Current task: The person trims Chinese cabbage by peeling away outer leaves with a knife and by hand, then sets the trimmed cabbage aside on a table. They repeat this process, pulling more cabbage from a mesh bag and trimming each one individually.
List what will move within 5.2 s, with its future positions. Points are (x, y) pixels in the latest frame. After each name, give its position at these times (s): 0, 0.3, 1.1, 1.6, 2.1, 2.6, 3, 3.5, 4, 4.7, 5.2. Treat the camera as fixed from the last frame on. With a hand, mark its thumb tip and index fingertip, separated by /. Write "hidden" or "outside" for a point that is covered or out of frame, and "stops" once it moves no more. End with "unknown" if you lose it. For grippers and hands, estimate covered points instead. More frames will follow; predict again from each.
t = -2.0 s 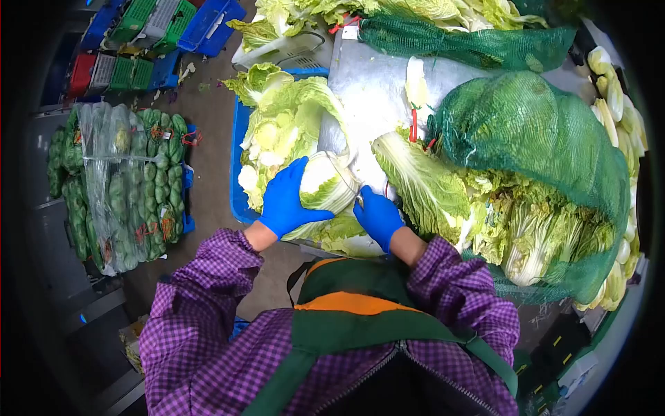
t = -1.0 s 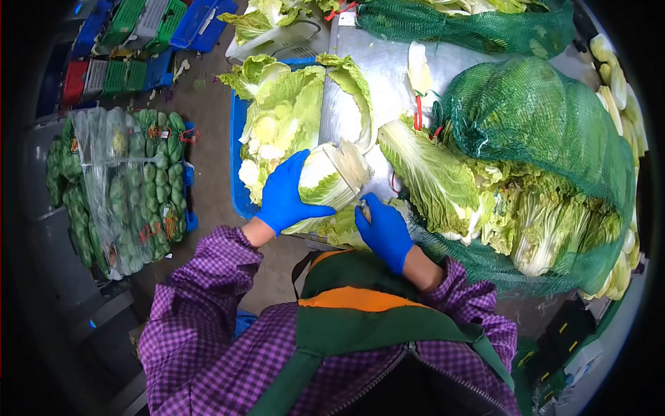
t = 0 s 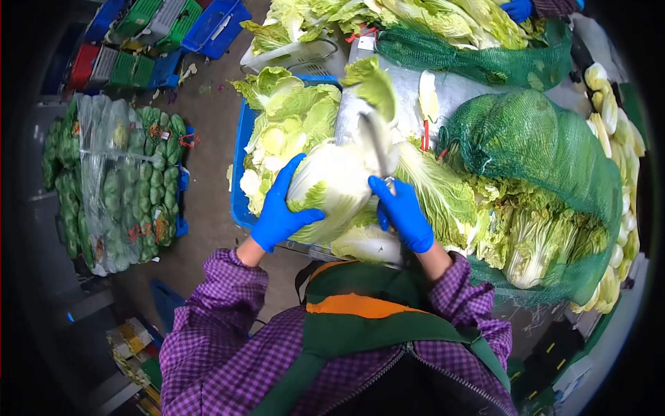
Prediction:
curved knife with wooden handle: (378, 151) (397, 147) (376, 165) (367, 181) (411, 196) (371, 200) (360, 167) (367, 177) (399, 112) (377, 85) (368, 106)
Chinese cabbage: (330, 189) (356, 189) (326, 195) (259, 179) (338, 196) (338, 167) (345, 160) (338, 161) (344, 161) (374, 197) (364, 183)
left hand: (328, 217)/(304, 160) (334, 190)/(319, 162) (310, 184)/(304, 144) (239, 169)/(259, 157) (353, 196)/(364, 157) (340, 199)/(321, 138) (344, 191)/(331, 131) (335, 189)/(326, 130) (332, 172)/(312, 124) (377, 208)/(367, 157) (341, 193)/(328, 152)
right hand: (368, 185)/(374, 197) (381, 185)/(389, 179) (364, 198)/(365, 190) (363, 196)/(368, 181) (403, 209)/(413, 196) (370, 212)/(374, 208) (361, 191)/(368, 188) (363, 193)/(367, 191) (370, 157)/(383, 137) (369, 129)/(375, 110) (360, 131)/(375, 127)

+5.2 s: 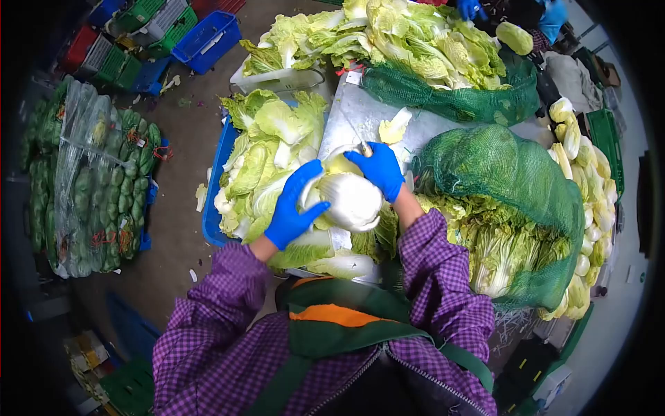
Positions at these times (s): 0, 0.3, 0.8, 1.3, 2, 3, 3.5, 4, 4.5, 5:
curved knife with wooden handle: (355, 133) (386, 122) (352, 157) (382, 191) (327, 149) (335, 175) (334, 184) (418, 198) (578, 323) (572, 293)
Chinese cabbage: (348, 200) (340, 206) (321, 199) (288, 195) (248, 173) (265, 184) (288, 166) (346, 187) (583, 301) (593, 301)
left hand: (328, 206)/(320, 169) (338, 218)/(338, 179) (317, 216)/(319, 165) (284, 219)/(266, 166) (243, 194)/(210, 169) (216, 208)/(255, 178) (281, 214)/(279, 185) (357, 227)/(332, 184) (500, 271)/(513, 240) (495, 270)/(477, 241)
right hand: (347, 154)/(359, 153) (360, 150)/(378, 135) (333, 196)/(347, 170) (372, 197)/(374, 200) (305, 179)/(311, 183) (302, 224)/(316, 180) (312, 207)/(320, 187) (395, 236)/(404, 191) (572, 325)/(573, 311) (592, 298)/(596, 294)

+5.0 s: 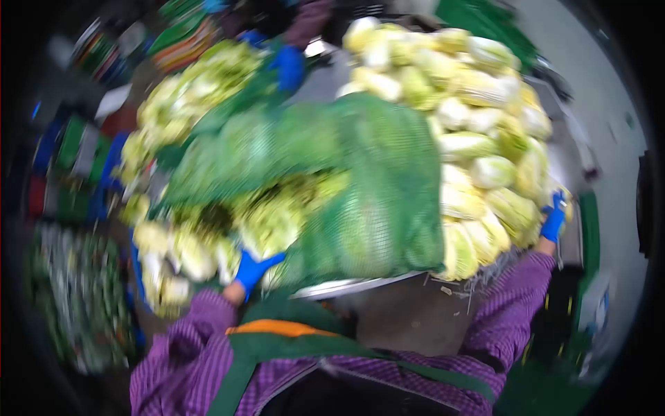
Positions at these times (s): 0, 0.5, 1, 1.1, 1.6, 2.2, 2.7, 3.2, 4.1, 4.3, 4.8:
curved knife with wooden handle: (394, 239) (287, 203) (189, 279) (144, 262) (152, 231) (158, 261) (162, 257) (168, 264) (157, 247) (139, 247) (130, 232)
large leafy Chinese cabbage: (270, 231) (262, 248) (190, 257) (152, 256) (142, 267) (138, 259) (137, 254) (137, 252) (140, 253) (125, 250) (125, 251)
left hand: (278, 257)/(252, 237) (251, 264)/(253, 253) (186, 297)/(192, 270) (152, 294)/(162, 278) (136, 292)/(135, 273) (147, 278)/(136, 243) (145, 273)/(137, 240) (141, 269)/(140, 236) (135, 263)/(137, 234) (120, 258)/(122, 234) (124, 257)/(120, 235)
right hand: (552, 197)/(556, 188) (280, 234)/(288, 232) (186, 310)/(188, 271) (149, 295)/(148, 256) (151, 245)/(158, 247) (158, 276)/(161, 270) (160, 270)/(166, 267) (166, 272)/(172, 270) (157, 264)/(160, 251) (133, 255)/(137, 236) (128, 242)/(129, 221)

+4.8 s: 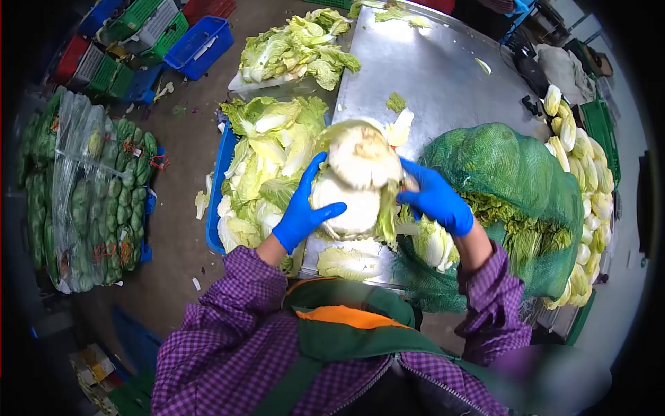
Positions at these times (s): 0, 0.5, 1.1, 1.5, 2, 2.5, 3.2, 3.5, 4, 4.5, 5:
curved knife with wooden handle: (407, 182) (393, 151) (414, 155) (426, 156) (368, 226) (357, 206) (375, 184) (391, 182) (413, 172) (375, 162) (369, 161)
large leafy Chinese cabbage: (348, 198) (345, 194) (367, 186) (382, 183) (339, 199) (343, 199) (338, 193) (364, 201) (371, 200) (359, 208) (353, 208)
left hand: (344, 209)/(322, 158) (340, 202)/(328, 158) (315, 234)/(323, 196) (375, 212)/(378, 147) (332, 227)/(343, 172) (335, 226)/(340, 169) (335, 220)/(324, 160) (354, 206)/(337, 173) (359, 204)/(348, 167) (352, 202)/(345, 177) (352, 217)/(358, 186)
right hand: (400, 197)/(394, 158) (372, 170)/(377, 167) (396, 174)/(400, 159) (411, 177)/(414, 169) (370, 228)/(373, 224) (357, 232)/(362, 233) (364, 200)/(357, 216) (386, 208)/(395, 205) (399, 199)/(401, 205) (372, 193)/(378, 192) (369, 191)/(373, 187)

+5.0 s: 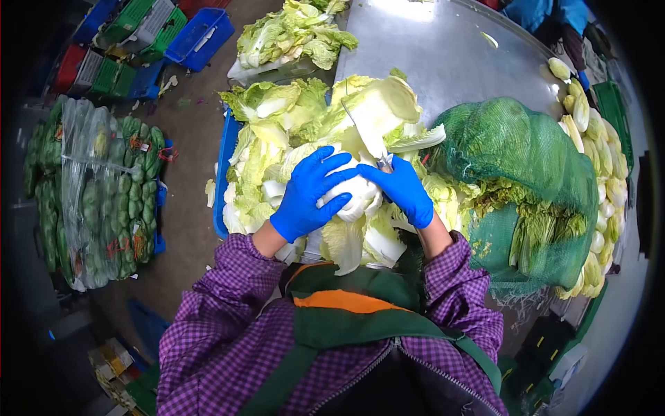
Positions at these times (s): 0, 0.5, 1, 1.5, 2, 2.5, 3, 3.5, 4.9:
curved knife with wooden handle: (364, 139) (381, 183) (408, 173) (303, 142) (356, 150) (344, 140) (350, 145) (373, 146) (423, 169)
large leafy Chinese cabbage: (348, 189) (339, 183) (275, 187) (251, 191) (282, 162) (301, 162) (298, 158) (284, 166) (331, 147)
left hand: (346, 199)/(350, 167) (336, 200)/(343, 159) (254, 201)/(233, 163) (241, 210)/(215, 171) (249, 186)/(252, 160) (300, 191)/(289, 166) (279, 186)/(291, 159) (239, 183)/(284, 158) (332, 184)/(335, 155)
right hand: (363, 171)/(370, 167) (370, 209)/(378, 179) (388, 192)/(392, 205) (283, 157)/(289, 151) (315, 180)/(320, 188) (320, 177)/(328, 165) (328, 177)/(335, 174) (357, 174)/(362, 171) (396, 183)/(403, 173)

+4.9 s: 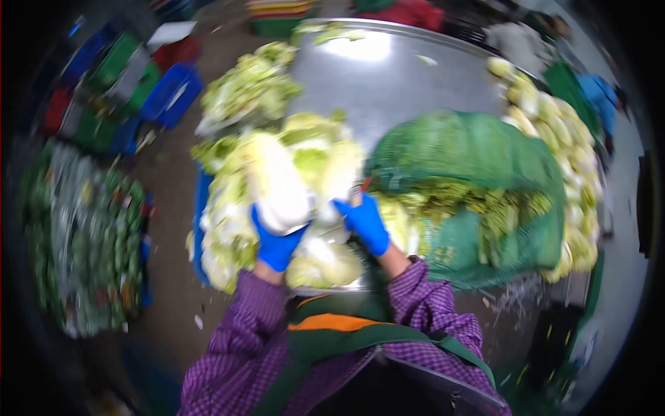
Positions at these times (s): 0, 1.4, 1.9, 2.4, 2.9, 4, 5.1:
curved knife with wooden handle: (356, 187) (446, 219) (333, 220) (324, 251) (298, 225) (358, 186) (336, 189)
small pale Chinese cabbage: (395, 224) (383, 236) (286, 236) (291, 234) (282, 225) (299, 255) (283, 228)
left hand: (279, 212)/(282, 190) (399, 232)/(365, 202) (286, 245)/(256, 225) (305, 255)/(287, 212) (294, 243)/(275, 207) (238, 233)/(237, 228) (274, 257)/(275, 224)
right hand: (333, 203)/(341, 195) (430, 239)/(427, 229) (317, 234)/(321, 210) (319, 253)/(318, 253) (308, 245)/(313, 242) (339, 208)/(341, 216) (320, 217)/(321, 215)

